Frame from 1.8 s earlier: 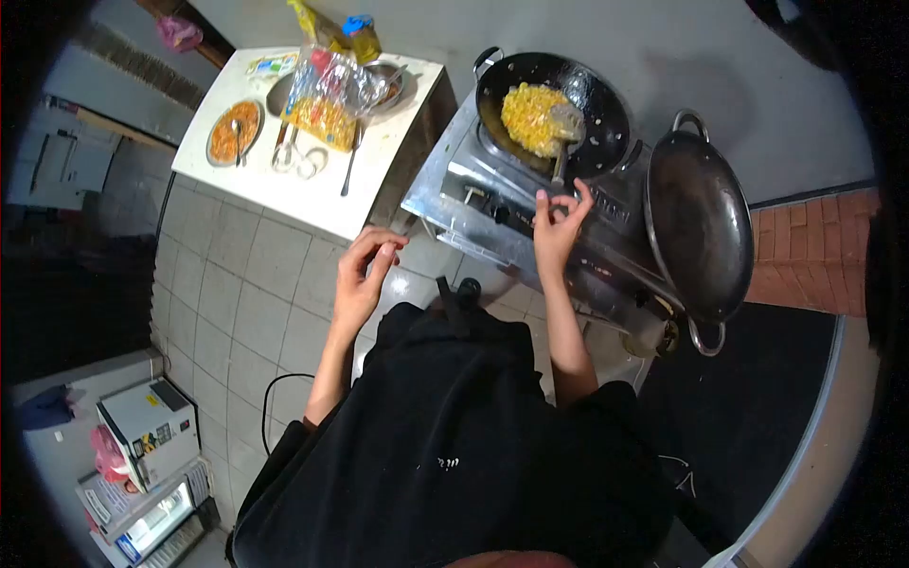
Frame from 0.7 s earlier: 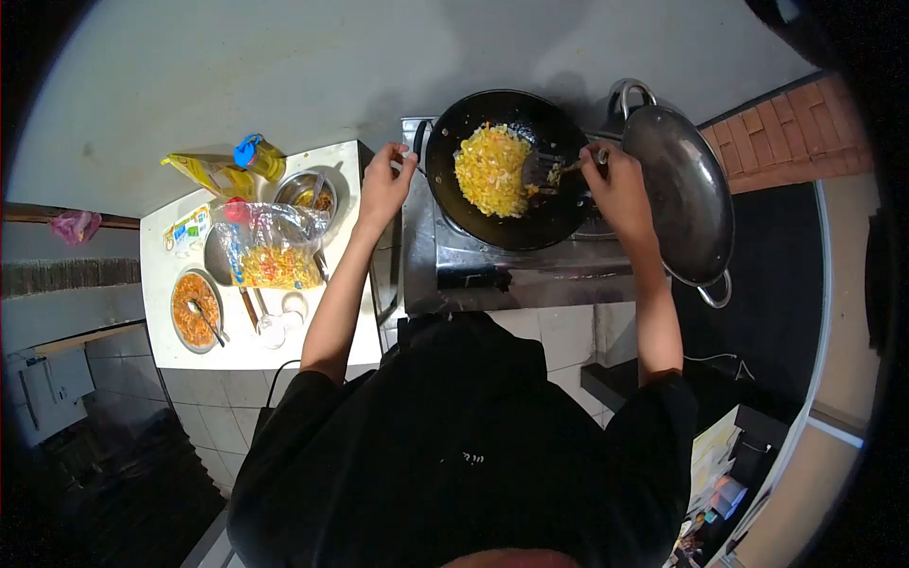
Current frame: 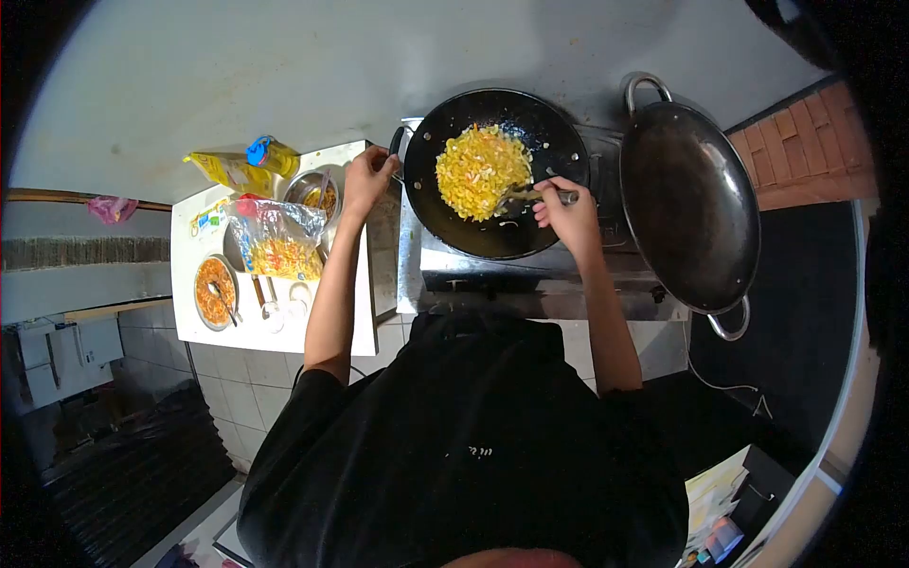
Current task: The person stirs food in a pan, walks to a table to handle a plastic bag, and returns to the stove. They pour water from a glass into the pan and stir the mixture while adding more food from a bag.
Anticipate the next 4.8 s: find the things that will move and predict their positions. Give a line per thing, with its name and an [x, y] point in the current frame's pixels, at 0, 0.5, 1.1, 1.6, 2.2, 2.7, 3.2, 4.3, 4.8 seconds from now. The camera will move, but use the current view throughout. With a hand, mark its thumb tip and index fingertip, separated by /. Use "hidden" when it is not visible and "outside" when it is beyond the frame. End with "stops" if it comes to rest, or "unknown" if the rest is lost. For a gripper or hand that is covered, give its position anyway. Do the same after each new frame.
slotted metal spatula: [531, 195] [537, 165] [513, 169] [514, 158] [501, 162] [484, 173] [505, 162] [508, 172] [509, 173]
left hand: [395, 156]/[390, 158] [395, 157]/[387, 150] [395, 158]/[387, 147] [394, 158]/[384, 147] [361, 183]/[358, 176] [374, 188]/[373, 185] [375, 191]/[370, 187] [421, 172]/[418, 167] [424, 172]/[419, 169]
right hand: [538, 182]/[533, 189] [552, 180]/[547, 168] [531, 169]/[521, 164] [528, 203]/[520, 183] [519, 191]/[517, 185] [499, 194]/[499, 191] [536, 167]/[527, 173] [563, 185]/[549, 192] unknown

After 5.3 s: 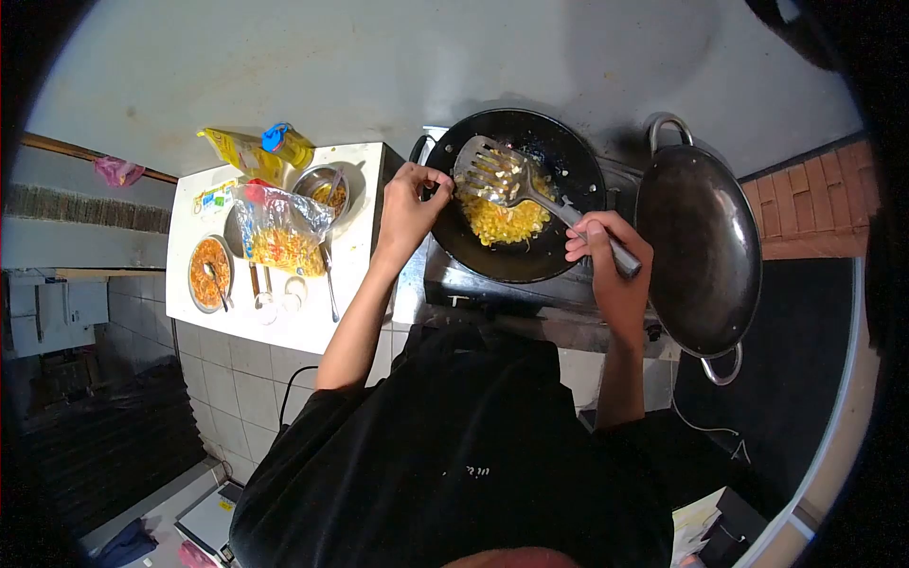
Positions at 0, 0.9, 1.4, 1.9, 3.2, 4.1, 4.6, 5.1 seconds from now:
slotted metal spatula: [543, 202] [543, 203] [562, 213] [554, 231] [506, 187] [477, 217] [471, 207] [512, 166]
left hand: [449, 186]/[443, 182] [453, 181]/[441, 180] [396, 222]/[391, 220] [364, 276]/[358, 275] [407, 178]/[407, 155] [406, 174]/[408, 144] [417, 152]/[413, 138] [417, 154]/[415, 152]
right hand: [593, 222]/[578, 228] [584, 227]/[572, 231] [583, 237]/[579, 237] [568, 255]/[570, 254] [530, 240]/[517, 218] [491, 279]/[486, 258] [470, 253]/[473, 236] [522, 220]/[506, 183]

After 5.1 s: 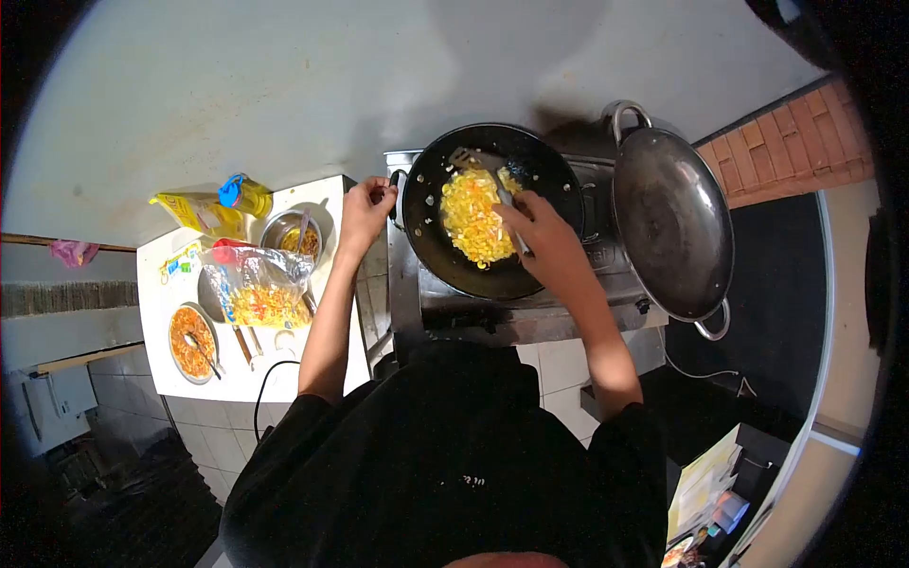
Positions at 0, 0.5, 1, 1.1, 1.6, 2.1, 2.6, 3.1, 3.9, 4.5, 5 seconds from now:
slotted metal spatula: [501, 190] [503, 226] [562, 195] [554, 197] [567, 221] [517, 233] [522, 224] [507, 226] [510, 243] [532, 233] [521, 185]
left hand: [393, 188]/[389, 186] [397, 172]/[390, 185] [399, 170]/[390, 180] [399, 169]/[390, 180] [397, 166]/[388, 179] [390, 184]/[384, 179] [390, 185]/[384, 180] [391, 185]/[383, 180] [390, 185]/[383, 180] [389, 185]/[383, 179] [390, 193]/[384, 178]
right hand: [519, 241]/[499, 210] [523, 271]/[511, 249] [565, 233]/[565, 215] [558, 235]/[559, 218] [569, 241]/[571, 233] [526, 241]/[521, 244] [537, 264]/[532, 262] [526, 252]/[519, 255] [522, 269]/[517, 270] [552, 251]/[550, 249] [539, 191]/[532, 178]

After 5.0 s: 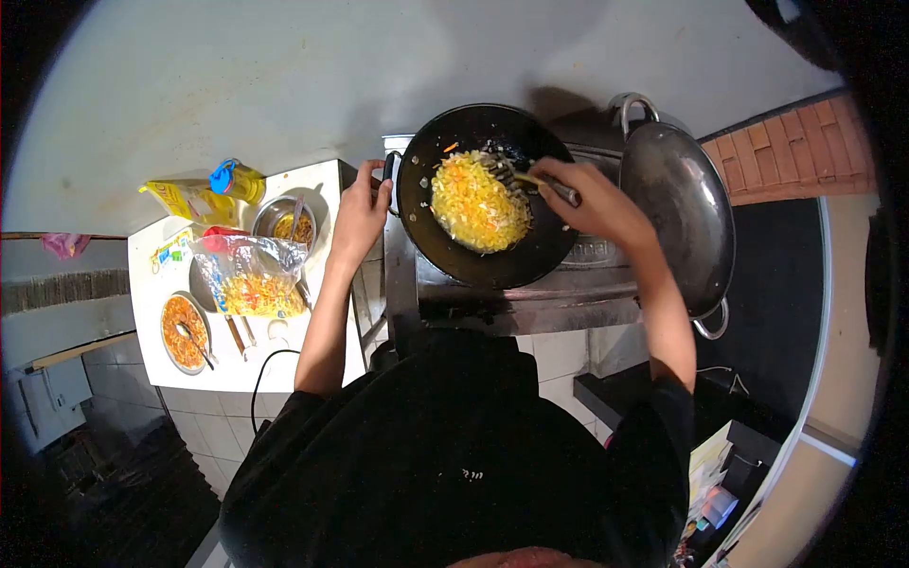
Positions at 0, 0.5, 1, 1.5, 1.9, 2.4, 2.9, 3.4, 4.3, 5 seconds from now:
slotted metal spatula: [528, 177] [498, 168] [555, 188] [519, 215] [552, 210] [517, 210] [538, 208] [535, 204] [522, 221] [466, 238]
left hand: [389, 182]/[383, 165] [389, 182]/[382, 168] [389, 183]/[363, 156] [388, 185]/[374, 161] [389, 187]/[377, 163] stops
right hand: [547, 185]/[540, 171] [527, 175]/[502, 158] [565, 184]/[566, 180] [544, 247]/[539, 229] [565, 228]/[565, 219] [539, 216]/[533, 214] [549, 227]/[549, 220] [550, 193]/[545, 197] [534, 244]/[535, 226] [467, 277]/[473, 249]

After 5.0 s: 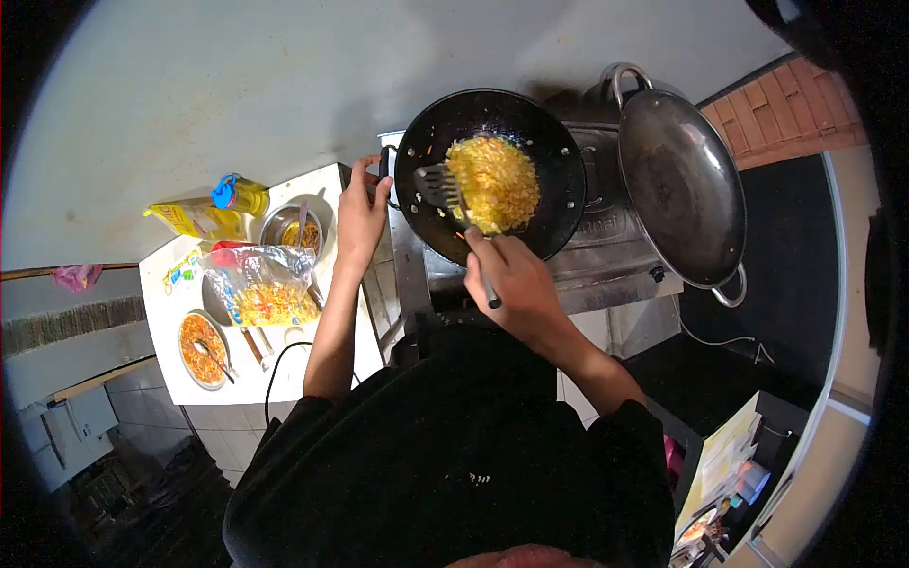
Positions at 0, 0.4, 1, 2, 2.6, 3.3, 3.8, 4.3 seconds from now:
slotted metal spatula: [466, 220] [480, 211] [511, 253] [559, 252] [481, 143] [536, 165] [524, 189] [539, 168]
right hand: [471, 260]/[474, 231] [481, 252]/[487, 221] [520, 305]/[511, 270] [586, 300]/[563, 269] [512, 167]/[480, 149] [552, 159]/[552, 159] [548, 194]/[545, 188] [553, 156]/[552, 160]

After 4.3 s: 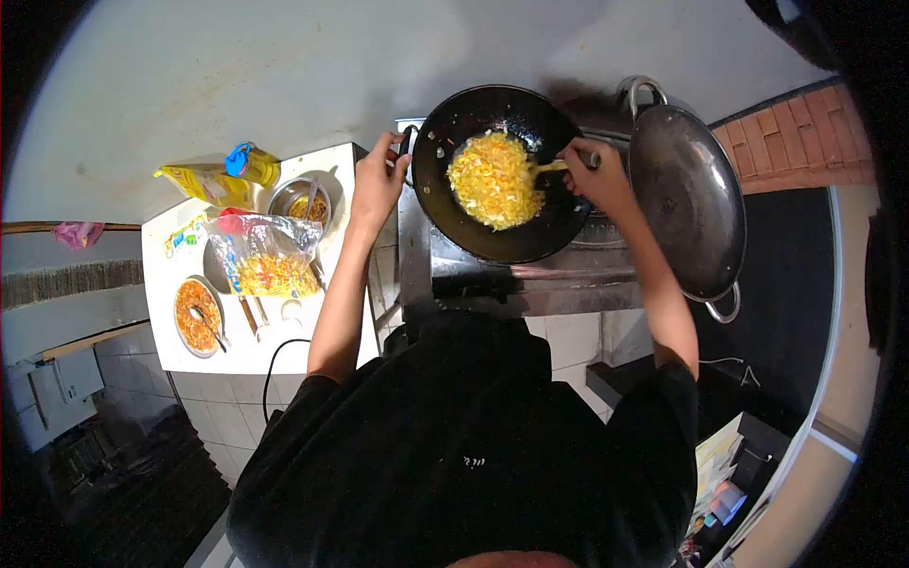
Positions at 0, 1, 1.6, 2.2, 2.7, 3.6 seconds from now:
slotted metal spatula: [551, 166] [563, 160] [518, 166] [487, 175] [530, 140] [548, 173]
right hand: [565, 156]/[564, 159] [574, 171]/[573, 164] [511, 185]/[520, 181] [484, 194]/[493, 186] [548, 158]/[548, 144] [567, 195]/[565, 184]

